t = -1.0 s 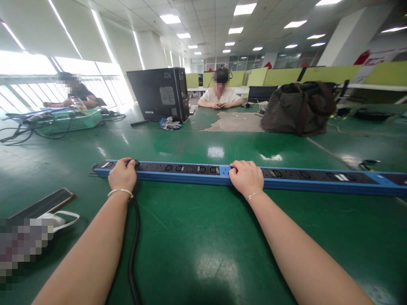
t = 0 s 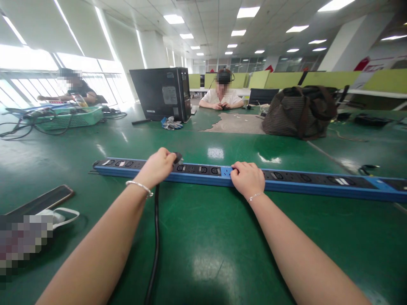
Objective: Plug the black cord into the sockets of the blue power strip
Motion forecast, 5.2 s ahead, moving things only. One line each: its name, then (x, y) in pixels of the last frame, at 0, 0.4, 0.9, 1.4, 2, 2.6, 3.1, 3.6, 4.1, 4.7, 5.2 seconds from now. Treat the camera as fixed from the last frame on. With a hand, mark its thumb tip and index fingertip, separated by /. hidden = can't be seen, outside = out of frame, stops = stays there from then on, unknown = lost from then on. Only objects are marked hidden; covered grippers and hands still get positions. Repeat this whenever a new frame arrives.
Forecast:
black power cord with plug: (154, 223) (174, 228) (174, 228) (176, 229) (178, 229) (179, 231) (173, 218) (165, 222) (133, 225) (126, 229) (126, 231)

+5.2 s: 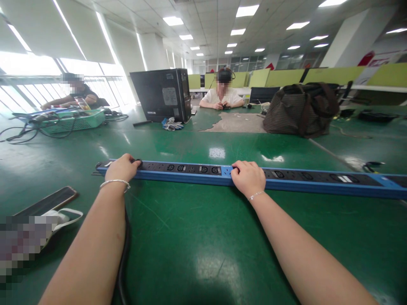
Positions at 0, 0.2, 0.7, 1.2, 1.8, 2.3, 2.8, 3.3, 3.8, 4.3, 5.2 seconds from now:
black power cord with plug: (128, 230) (128, 230) (129, 230) (128, 229) (120, 218) (129, 224) (164, 229) (166, 228) (167, 230) (167, 231) (170, 233)
left hand: (140, 160)/(135, 163) (142, 162)/(134, 164) (142, 162)/(134, 165) (140, 162)/(134, 166) (118, 142)/(111, 146) (136, 148)/(132, 153) (189, 162)/(183, 166) (192, 161)/(185, 165) (191, 161)/(185, 164) (192, 162)/(186, 164) (195, 165)/(189, 165)

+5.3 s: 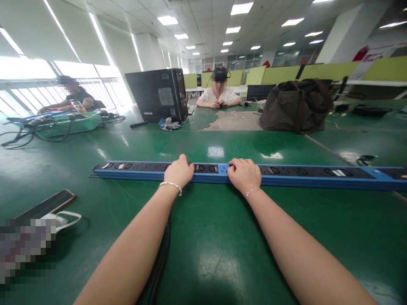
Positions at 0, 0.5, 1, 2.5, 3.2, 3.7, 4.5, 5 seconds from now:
black power cord with plug: (169, 232) (169, 234) (168, 233) (190, 226) (202, 225) (216, 229) (211, 231) (210, 229)
left hand: (192, 164)/(186, 164) (192, 165)/(186, 164) (193, 164)/(185, 165) (207, 164)/(207, 163) (223, 177)/(224, 182) (231, 187)/(234, 189) (229, 183)/(233, 187) (229, 180)/(232, 185)
right hand: (233, 167)/(230, 166) (233, 166)/(230, 166) (233, 167)/(230, 166) (232, 162)/(226, 162) (228, 158)/(222, 160) (227, 161)/(223, 164) (226, 163)/(220, 163) (226, 161)/(220, 163)

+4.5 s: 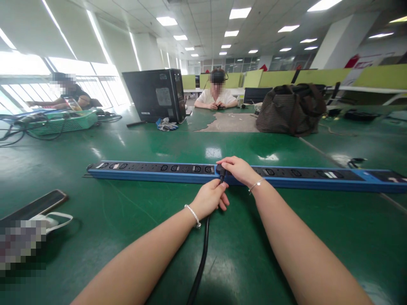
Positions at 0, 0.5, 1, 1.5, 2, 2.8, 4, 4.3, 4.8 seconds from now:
black power cord with plug: (207, 232) (206, 230) (206, 229) (206, 228) (206, 230) (218, 227) (264, 232) (265, 233) (261, 235)
left hand: (225, 185)/(229, 188) (225, 181)/(228, 186) (220, 176)/(224, 184) (211, 180)/(214, 174) (212, 183)/(217, 176) (210, 182)/(216, 176) stops
right hand: (223, 164)/(216, 165) (223, 162)/(216, 164) (222, 175)/(214, 164) (218, 173)/(215, 165) (218, 173)/(215, 165) (223, 165)/(222, 157) (260, 164)/(258, 164) (260, 165)/(258, 165) (256, 168)/(254, 167)

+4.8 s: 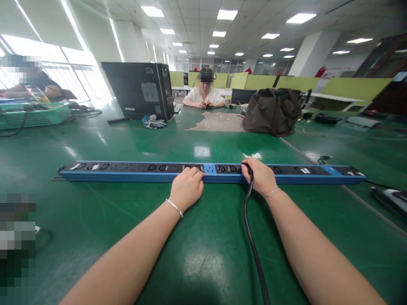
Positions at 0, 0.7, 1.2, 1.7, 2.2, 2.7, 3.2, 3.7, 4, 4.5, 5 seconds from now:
black power cord with plug: (248, 229) (247, 229) (251, 228) (253, 228) (279, 227) (316, 229) (315, 233) (311, 233) (303, 233) (308, 232) (309, 235)
right hand: (243, 166)/(241, 165) (244, 168)/(241, 165) (245, 167)/(242, 163) (246, 165)/(242, 162) (279, 155)/(279, 152) (302, 158)/(304, 158) (295, 164)/(296, 163) (292, 167)/(293, 164) (293, 169)/(293, 165) (293, 172)/(294, 165) (293, 173)/(296, 165)

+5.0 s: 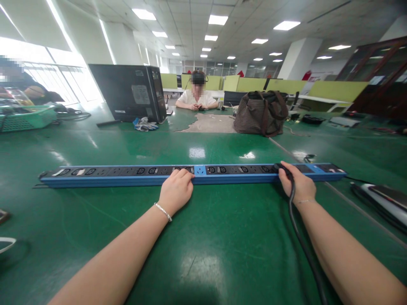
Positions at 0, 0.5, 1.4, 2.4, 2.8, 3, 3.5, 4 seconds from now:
black power cord with plug: (296, 230) (296, 230) (299, 227) (330, 229) (335, 228) (337, 230) (335, 231) (333, 228)
right hand: (279, 171)/(282, 164) (278, 170)/(280, 162) (285, 166)/(287, 173) (318, 169)/(322, 163) (315, 167)/(316, 161) (315, 166)/(316, 161) (314, 167)/(317, 162) (311, 168)/(311, 162)

